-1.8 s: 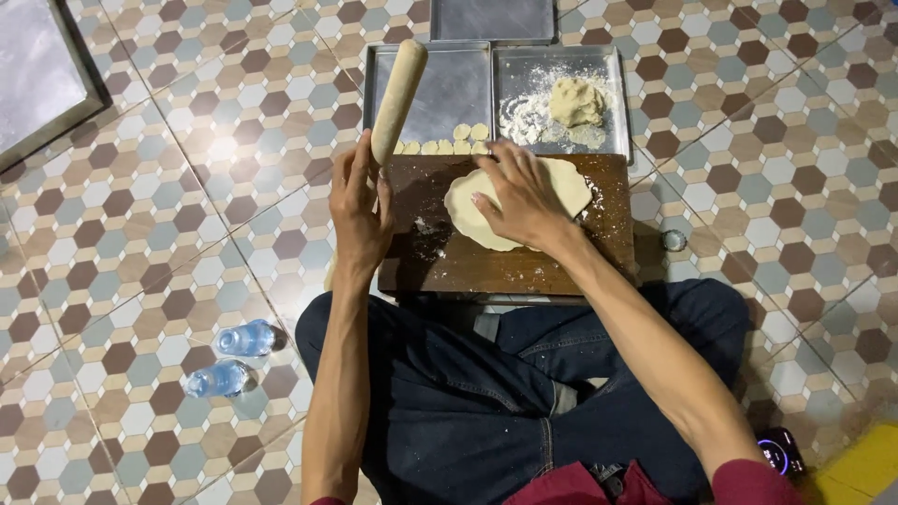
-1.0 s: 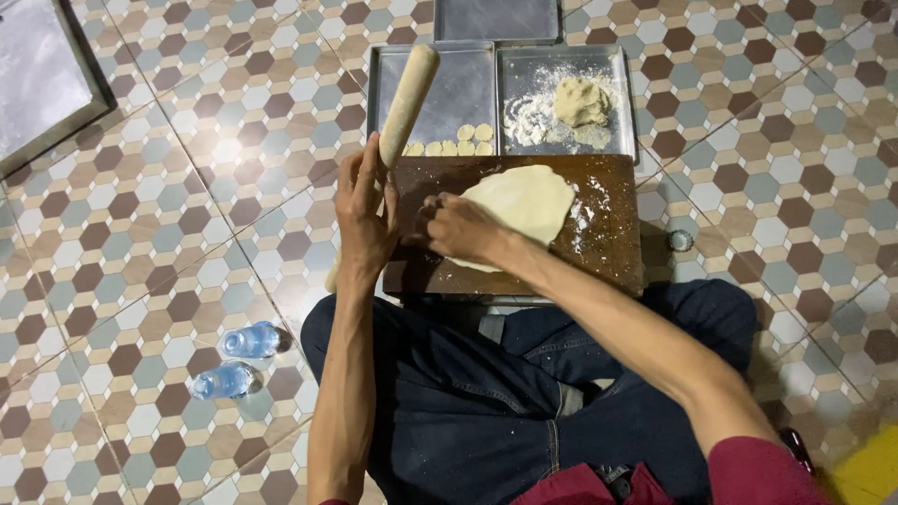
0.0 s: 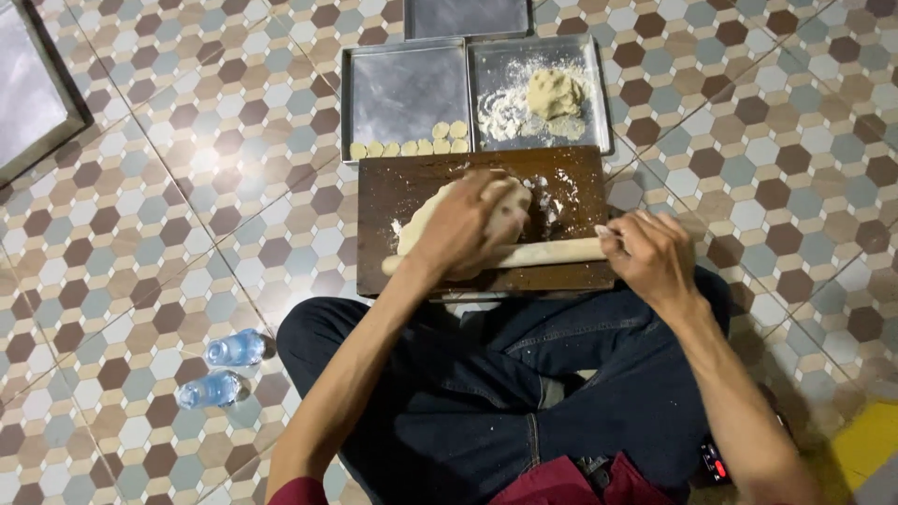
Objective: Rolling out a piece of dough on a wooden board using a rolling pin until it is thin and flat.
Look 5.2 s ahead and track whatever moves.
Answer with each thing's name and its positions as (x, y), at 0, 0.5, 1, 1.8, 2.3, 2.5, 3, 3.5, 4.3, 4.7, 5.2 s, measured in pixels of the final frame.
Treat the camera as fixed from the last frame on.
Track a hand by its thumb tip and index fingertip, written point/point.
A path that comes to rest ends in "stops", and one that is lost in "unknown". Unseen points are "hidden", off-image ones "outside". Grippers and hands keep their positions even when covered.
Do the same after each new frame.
wooden rolling pin: (536, 254) (566, 244) (577, 250) (573, 227) (576, 225) (577, 221) (580, 200) (590, 192) (589, 191) (580, 223) (594, 195)
left hand: (517, 217)/(513, 185) (511, 188)/(499, 168) (522, 191)/(504, 161) (526, 134)/(509, 127) (505, 112)/(512, 122) (520, 156)/(510, 149) (552, 102)/(531, 96) (544, 85)/(538, 104) (550, 105)/(528, 109) (523, 187)/(502, 146) (544, 134)/(519, 93)
right hand: (603, 229)/(618, 231) (640, 218)/(660, 254) (606, 246)/(624, 244) (620, 213)/(629, 243) (628, 208)/(635, 224) (629, 198)/(634, 232) (621, 205)/(631, 201) (612, 201)/(622, 200) (620, 193)/(639, 222) (614, 237)/(620, 231) (638, 184)/(654, 193)

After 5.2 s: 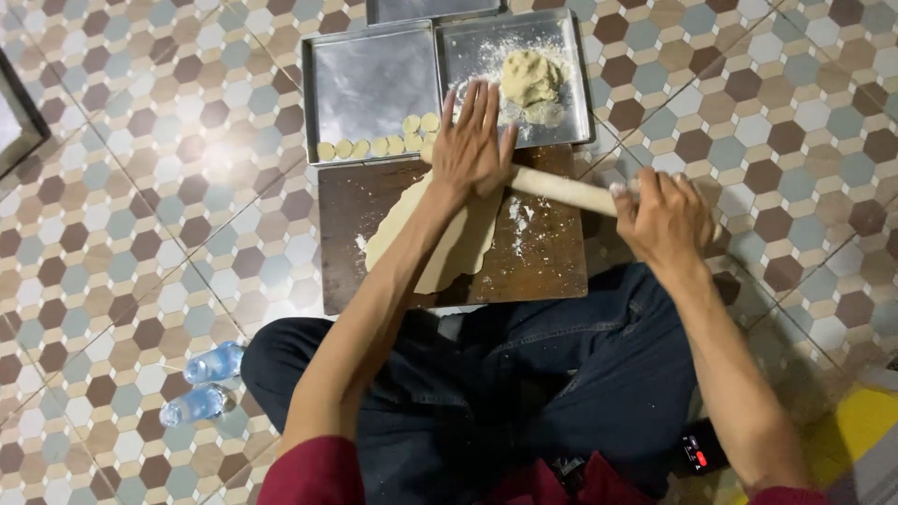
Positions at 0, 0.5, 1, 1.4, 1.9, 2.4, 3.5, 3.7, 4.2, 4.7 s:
wooden rolling pin: (572, 192) (569, 179) (556, 251) (566, 206) (568, 188) (561, 252) (568, 206) (549, 234) (548, 229) (548, 218)
left hand: (516, 128)/(489, 82) (520, 106)/(495, 66) (489, 253)/(466, 199) (505, 162)/(490, 120) (517, 137)/(494, 89) (494, 281)/(469, 229) (489, 163)/(466, 121) (472, 236)/(447, 182) (400, 243)/(385, 222) (403, 237)/(370, 229)
right hand: (619, 180)/(639, 186) (623, 171)/(643, 206) (598, 252)/(621, 268) (622, 197)/(642, 212) (627, 182)/(641, 203) (609, 243)/(640, 264) (611, 197)/(631, 222) (608, 229)/(621, 246) (583, 264)/(601, 244) (589, 245)/(596, 245)

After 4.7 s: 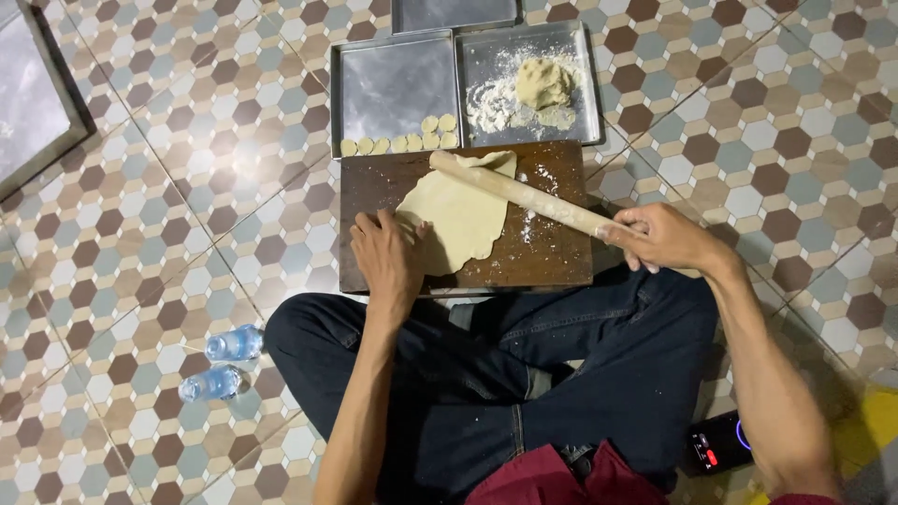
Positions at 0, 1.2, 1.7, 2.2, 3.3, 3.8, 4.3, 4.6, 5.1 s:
wooden rolling pin: (564, 213) (562, 196) (565, 192) (554, 189) (560, 140) (497, 113) (483, 105) (484, 105) (488, 111)
left hand: (424, 229)/(392, 221) (391, 218)/(382, 219) (387, 226)/(377, 226) (385, 233)/(375, 236) (432, 158)/(425, 154) (469, 153)/(471, 144) (470, 167)/(474, 155) (475, 154)/(479, 150) (458, 157)/(475, 147)
right hand: (604, 238)/(610, 241) (599, 207)/(605, 237) (607, 201)/(609, 236) (576, 195)/(595, 236) (586, 192)/(576, 179) (488, 166)/(501, 157) (487, 171)/(499, 153) (489, 169)/(501, 153) (486, 177)/(503, 160)

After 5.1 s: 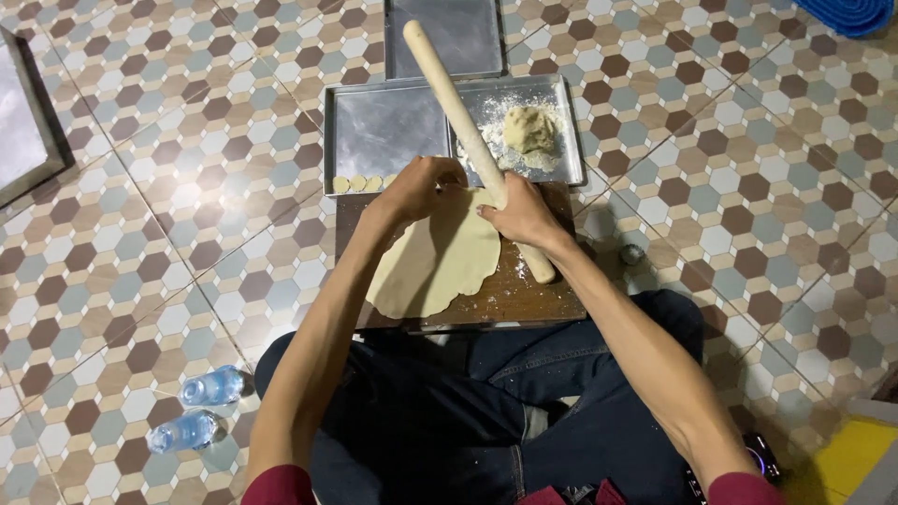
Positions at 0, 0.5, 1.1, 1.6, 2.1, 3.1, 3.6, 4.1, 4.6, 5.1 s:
wooden rolling pin: (478, 151) (505, 145) (499, 147) (509, 150) (546, 186) (515, 150) (565, 172) (581, 199) (584, 231) (548, 297)
flat sheet of dough: (439, 252) (445, 245) (448, 246) (447, 250) (464, 264) (458, 253) (455, 253) (461, 260) stops
left hand: (451, 193)/(467, 184) (476, 192)/(485, 176) (399, 264)/(376, 248) (404, 247)/(396, 242) (406, 249)/(397, 237) (435, 223)/(431, 218) (513, 266)/(520, 226) (523, 252)/(517, 209) (519, 238)/(510, 200) (495, 247)/(493, 239)
right hand: (477, 212)/(492, 197) (497, 208)/(507, 201) (486, 205)/(496, 197) (493, 203)/(502, 194) (527, 242)/(537, 233) (512, 206)/(516, 204) (555, 213)/(578, 233) (583, 240)/(605, 248) (594, 265)/(611, 247) (561, 314)/(566, 297)

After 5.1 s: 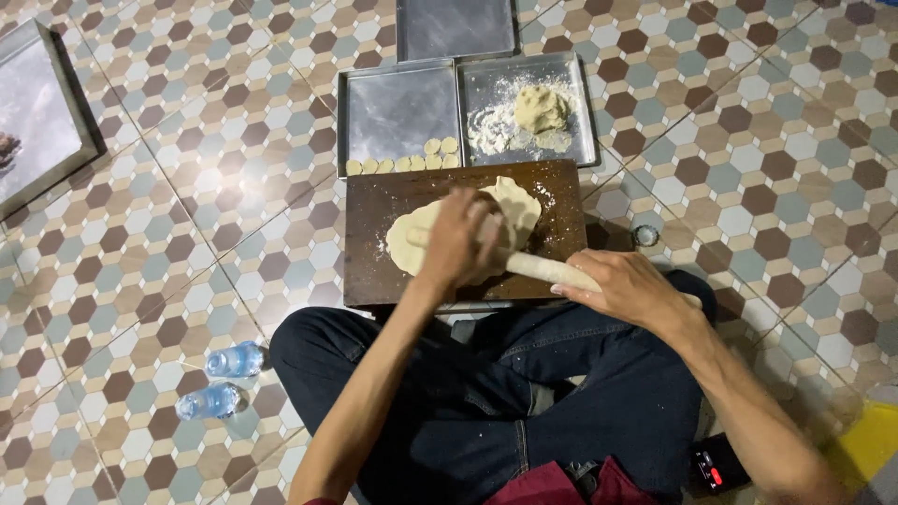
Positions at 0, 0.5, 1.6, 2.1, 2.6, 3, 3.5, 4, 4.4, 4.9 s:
wooden rolling pin: (553, 271) (559, 246) (557, 189) (556, 209) (568, 190) (565, 188) (567, 158) (539, 168) (461, 271) (467, 239)
left hand: (500, 220)/(498, 212) (517, 171)/(509, 159) (529, 66)/(519, 70) (511, 100)/(506, 109) (496, 151)/(486, 168) (515, 243)/(514, 201) (522, 235)/(516, 194) (464, 210)/(478, 189) (402, 241)/(403, 235) (413, 177)/(405, 168)
right hand: (566, 288)/(572, 271) (586, 252)/(612, 244) (609, 136)/(616, 149) (602, 186)/(619, 181) (618, 150)/(629, 183) (583, 200)/(598, 189) (591, 167)/(595, 178) (577, 197)/(578, 178) (486, 281)/(481, 259) (489, 205)/(499, 165)

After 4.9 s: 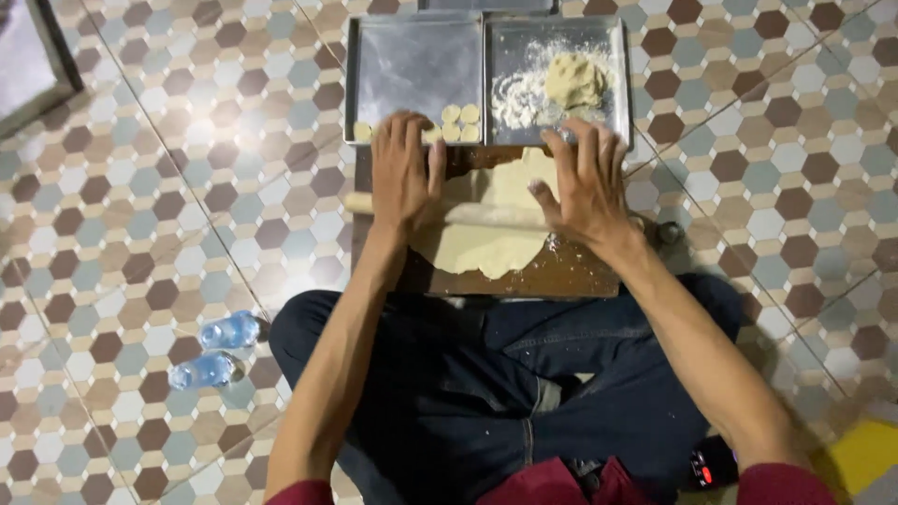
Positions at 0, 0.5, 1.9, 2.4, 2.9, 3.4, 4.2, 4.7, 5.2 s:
wooden rolling pin: (498, 216) (485, 248) (484, 246) (480, 191) (483, 232) (478, 219) (482, 242) (480, 184) (481, 188)
left hand: (442, 141)/(432, 128) (436, 216)/(402, 182) (431, 241)/(404, 192) (431, 131)/(406, 103) (448, 220)/(418, 172) (463, 205)/(441, 160) (475, 260)/(439, 213) (461, 136)/(430, 91) (465, 157)/(430, 110)
right hand: (529, 180)/(542, 132) (514, 249)/(539, 186) (525, 257)/(534, 186) (510, 126)/(538, 57) (509, 227)/(521, 157) (481, 207)/(493, 147) (485, 274)/(496, 207) (477, 132)/(496, 73) (470, 170)/(488, 103)

